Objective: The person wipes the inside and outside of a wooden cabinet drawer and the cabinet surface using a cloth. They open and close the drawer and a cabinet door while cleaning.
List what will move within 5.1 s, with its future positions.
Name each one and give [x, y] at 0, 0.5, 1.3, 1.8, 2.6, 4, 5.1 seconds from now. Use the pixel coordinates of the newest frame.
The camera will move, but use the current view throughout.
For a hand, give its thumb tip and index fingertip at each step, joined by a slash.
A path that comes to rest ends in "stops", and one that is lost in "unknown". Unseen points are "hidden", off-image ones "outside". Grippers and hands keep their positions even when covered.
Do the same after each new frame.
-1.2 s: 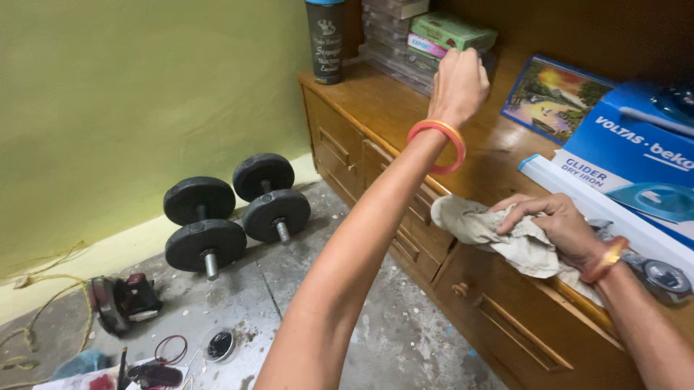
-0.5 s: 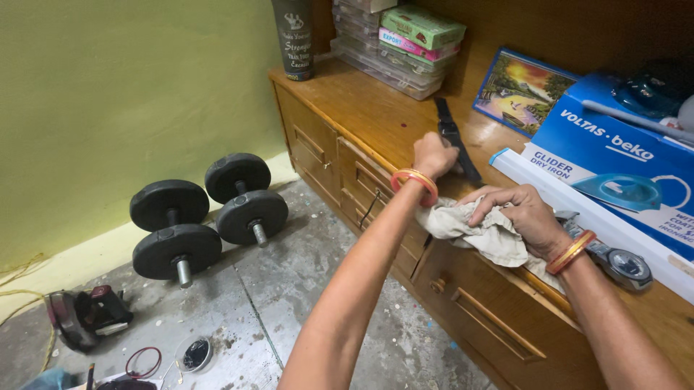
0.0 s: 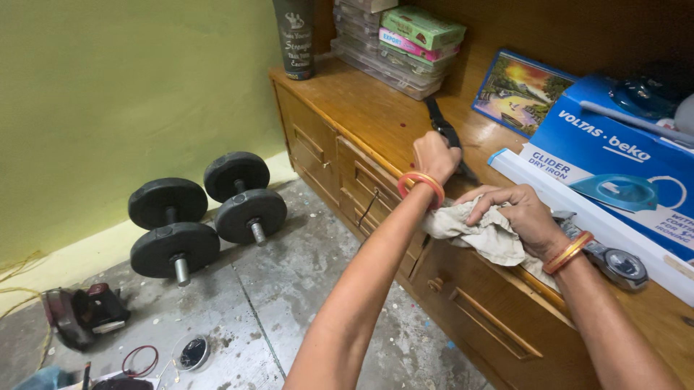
off-white cleaning cloth: [479, 230] [493, 233] [426, 190] [367, 134] [363, 135] [302, 46] [292, 53]
black wristwatch: [447, 132] [457, 109] [466, 124] [466, 124] [466, 124] hidden hidden
dark shaker bottle with blue lid: [295, 35] [295, 35] [295, 35] [295, 35] [295, 35] [273, 0] [219, 60]
left hand: [454, 148]/[448, 154] [490, 122]/[478, 124] [377, 118]/[377, 127] [345, 149]/[342, 154] [309, 166]/[301, 162] [287, 43]/[253, 37] [244, 91]/[209, 91]
right hand: [484, 222]/[472, 222] [489, 220]/[476, 219] [439, 217]/[427, 180] [374, 166]/[357, 138] [371, 169]/[361, 138] [300, 62]/[300, 44] [296, 61]/[295, 46]

